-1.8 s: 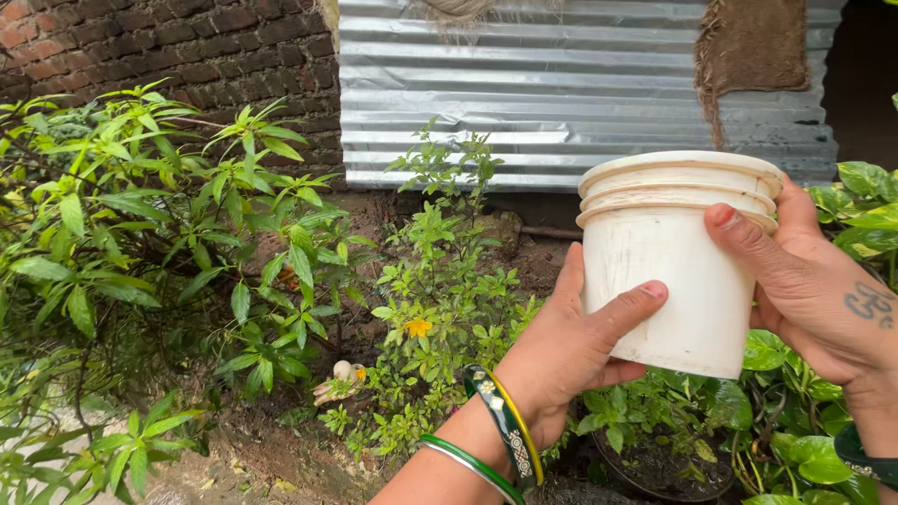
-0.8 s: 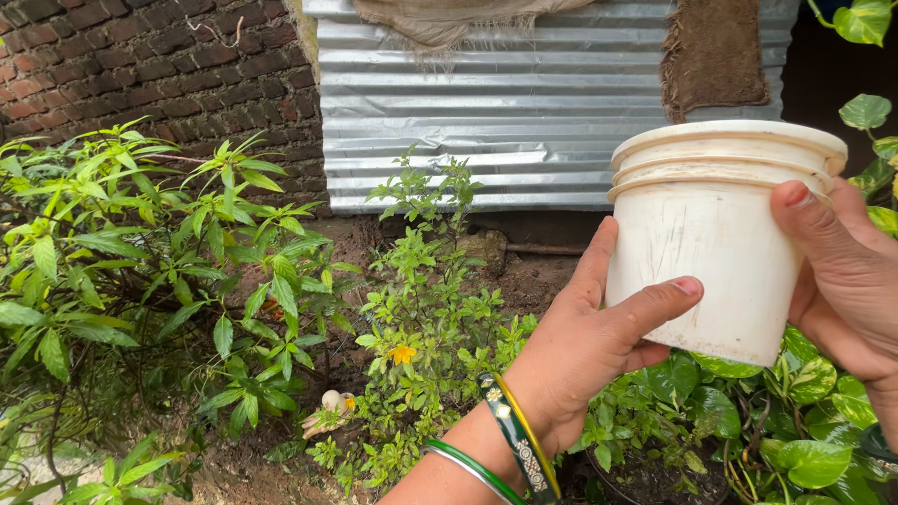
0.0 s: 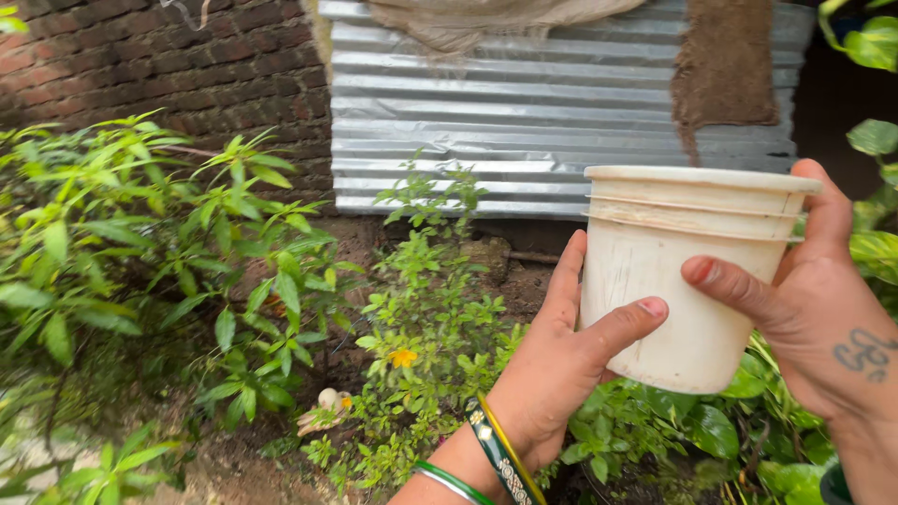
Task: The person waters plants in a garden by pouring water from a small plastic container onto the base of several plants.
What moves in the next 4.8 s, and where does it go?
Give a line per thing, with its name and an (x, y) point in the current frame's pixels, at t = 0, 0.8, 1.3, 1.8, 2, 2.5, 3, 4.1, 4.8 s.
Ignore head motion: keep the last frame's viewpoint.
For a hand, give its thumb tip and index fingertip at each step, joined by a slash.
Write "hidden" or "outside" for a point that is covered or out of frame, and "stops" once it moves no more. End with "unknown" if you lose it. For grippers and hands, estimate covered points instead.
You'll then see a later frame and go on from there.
white plastic container with ribbed rim: (685, 274) outside hidden hidden hidden hidden hidden (327, 163) (329, 103)
right hand: (694, 266)/(797, 168) outside/(831, 382) unknown

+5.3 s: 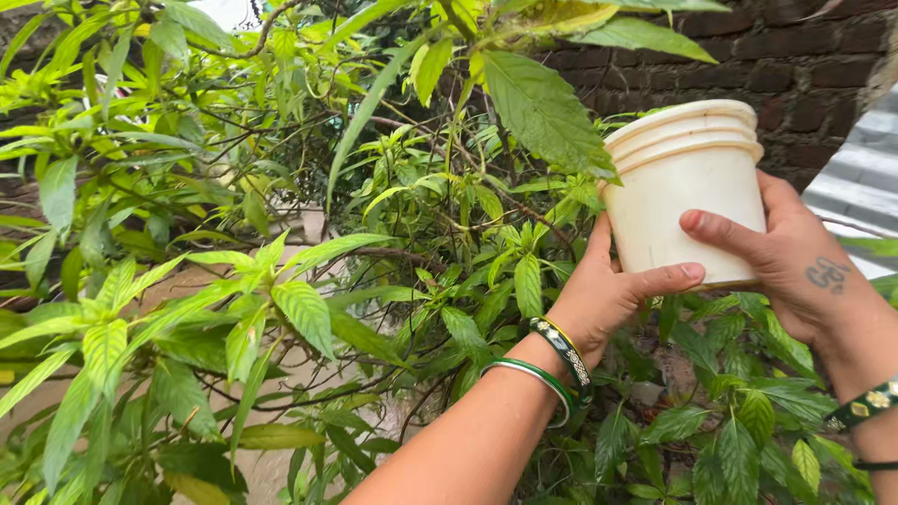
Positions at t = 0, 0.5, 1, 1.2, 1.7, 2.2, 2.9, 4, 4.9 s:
white plastic container with ribbed rim: (688, 196) (695, 228) (727, 207) (730, 217) (705, 236) (788, 365) hidden hidden hidden
left hand: (704, 276)/(645, 196) (713, 283)/(662, 231) (741, 288)/(671, 220) (738, 289)/(682, 238) (719, 329)/(657, 254) outside/(595, 324) unknown
right hand: (687, 217)/(699, 184) (710, 227)/(703, 228) (736, 233)/(758, 193) (742, 227)/(741, 211) (716, 272)/(754, 217) (793, 493)/(832, 258) unknown

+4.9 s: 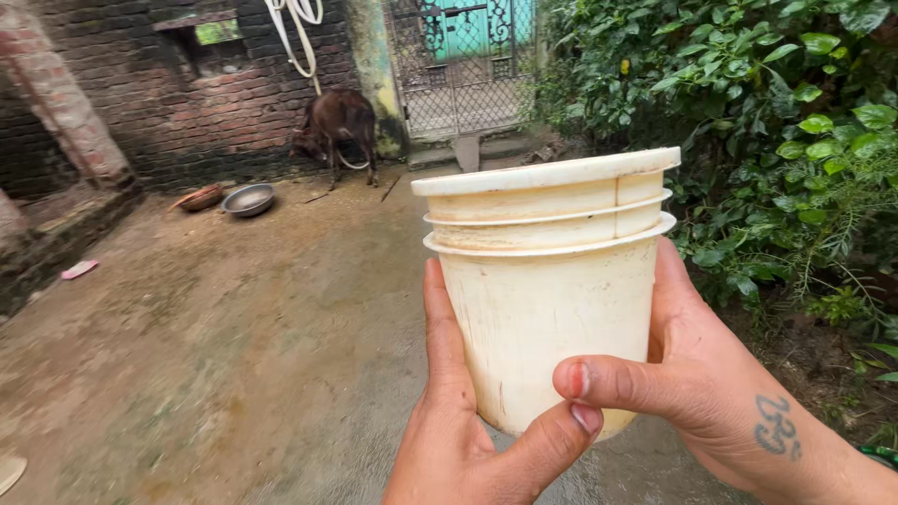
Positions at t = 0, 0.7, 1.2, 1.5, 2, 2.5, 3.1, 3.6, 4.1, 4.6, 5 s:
white plastic container with ribbed rim: (550, 288) (643, 218) outside outside outside (851, 99) (877, 25) (875, 36) outside outside outside
left hand: (584, 402)/(428, 266) (643, 341)/(527, 195) (876, 339)/(769, 198) outside/(858, 204) (840, 216)/(860, 162) (774, 111)/(815, 90) (816, 36)/(845, 9) (833, 42)/(847, 24) (878, 50)/(881, 42) (869, 58)/(879, 44) (869, 74)/(867, 61)
right hand: (567, 366)/(584, 219) (660, 287)/(690, 175) outside outside (889, 209)/outside (856, 114)/outside outside (883, 33)/outside outside outside outside

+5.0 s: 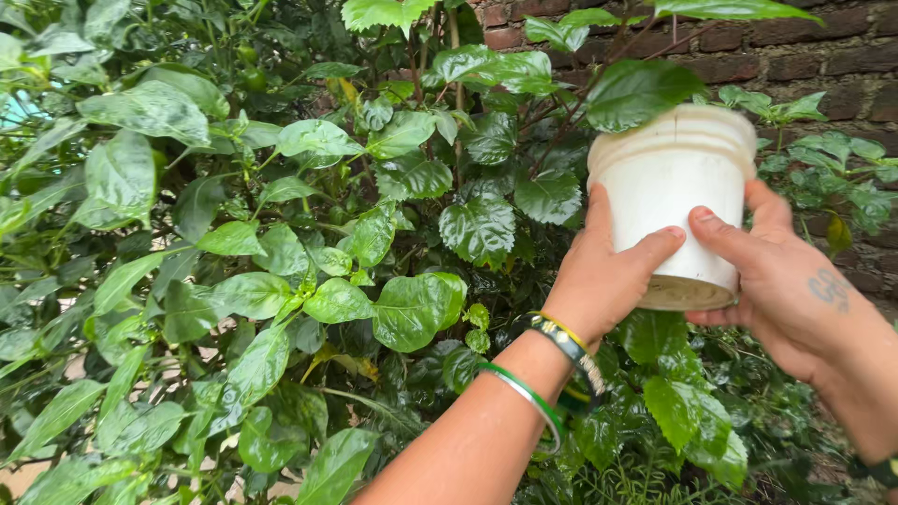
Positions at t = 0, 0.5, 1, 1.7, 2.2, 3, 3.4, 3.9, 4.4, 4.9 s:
white plastic container with ribbed rim: (673, 205) (670, 224) (655, 262) (727, 337) hidden hidden hidden hidden hidden outside
left hand: (676, 238)/(593, 193) (678, 255)/(593, 207) (673, 325)/(565, 261) (801, 468)/(596, 326) unknown
right hand: (701, 214)/(732, 185) (697, 230)/(720, 200) (688, 299)/(728, 224) (782, 395)/(812, 268) unknown

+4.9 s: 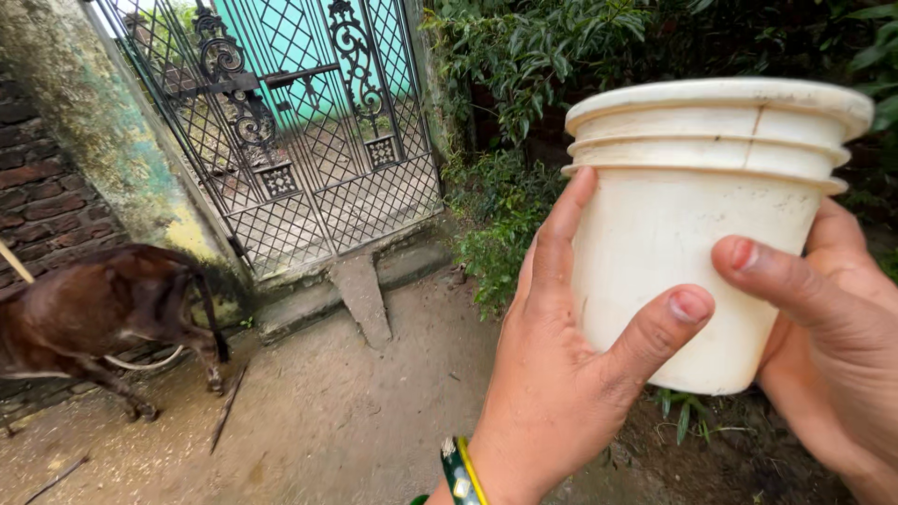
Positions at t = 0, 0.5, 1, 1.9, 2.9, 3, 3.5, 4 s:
white plastic container with ribbed rim: (697, 231) (615, 96) (625, 54) outside outside outside (747, 49) (718, 92)
left hand: (724, 285)/(577, 165) (612, 107)/(539, 74) (591, 50)/(574, 34) outside (695, 5)/outside (689, 10)/outside (679, 70)/(693, 23) (660, 112)/(669, 65)
right hand: (727, 244)/(735, 172) (651, 109)/(661, 111) (611, 116)/(684, 65) outside (715, 29)/outside (716, 44)/outside (748, 88)/(811, 51) (703, 128)/(772, 69)

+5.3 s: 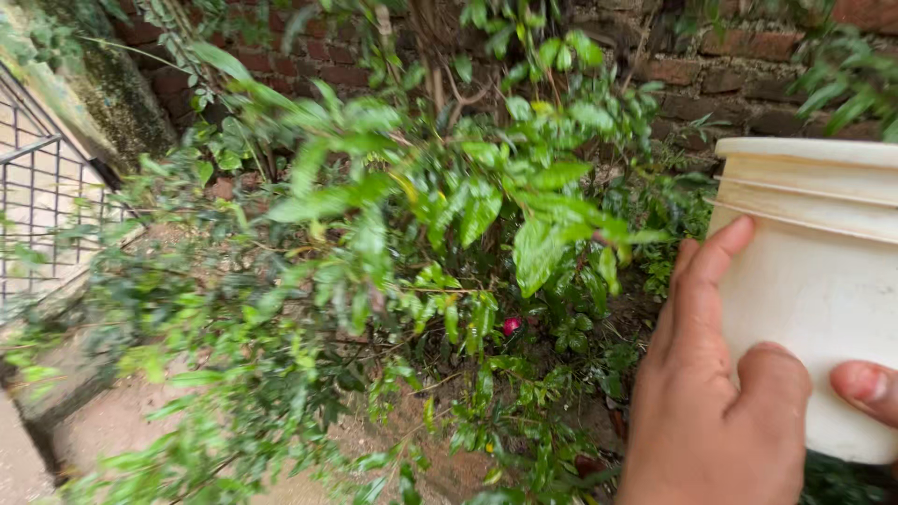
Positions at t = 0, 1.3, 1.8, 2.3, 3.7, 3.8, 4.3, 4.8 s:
white plastic container with ribbed rim: (821, 292) (672, 287) (670, 272) (659, 215) (694, 191) (682, 208) (670, 210) (657, 234)
left hand: (765, 348)/(729, 228) (639, 298)/(626, 220) (611, 278)/(604, 206) (640, 241)/(627, 176) (672, 207)/(658, 162) (666, 226)/(680, 201) (654, 230)/(626, 188) (655, 233)/(638, 208)
right hand: (773, 379)/(780, 290) (596, 318)/(624, 253) (626, 320)/(705, 239) (642, 270)/(680, 199) (684, 271)/(749, 143) (676, 269)/(724, 160) (664, 293)/(768, 156) (671, 284)/(711, 181)

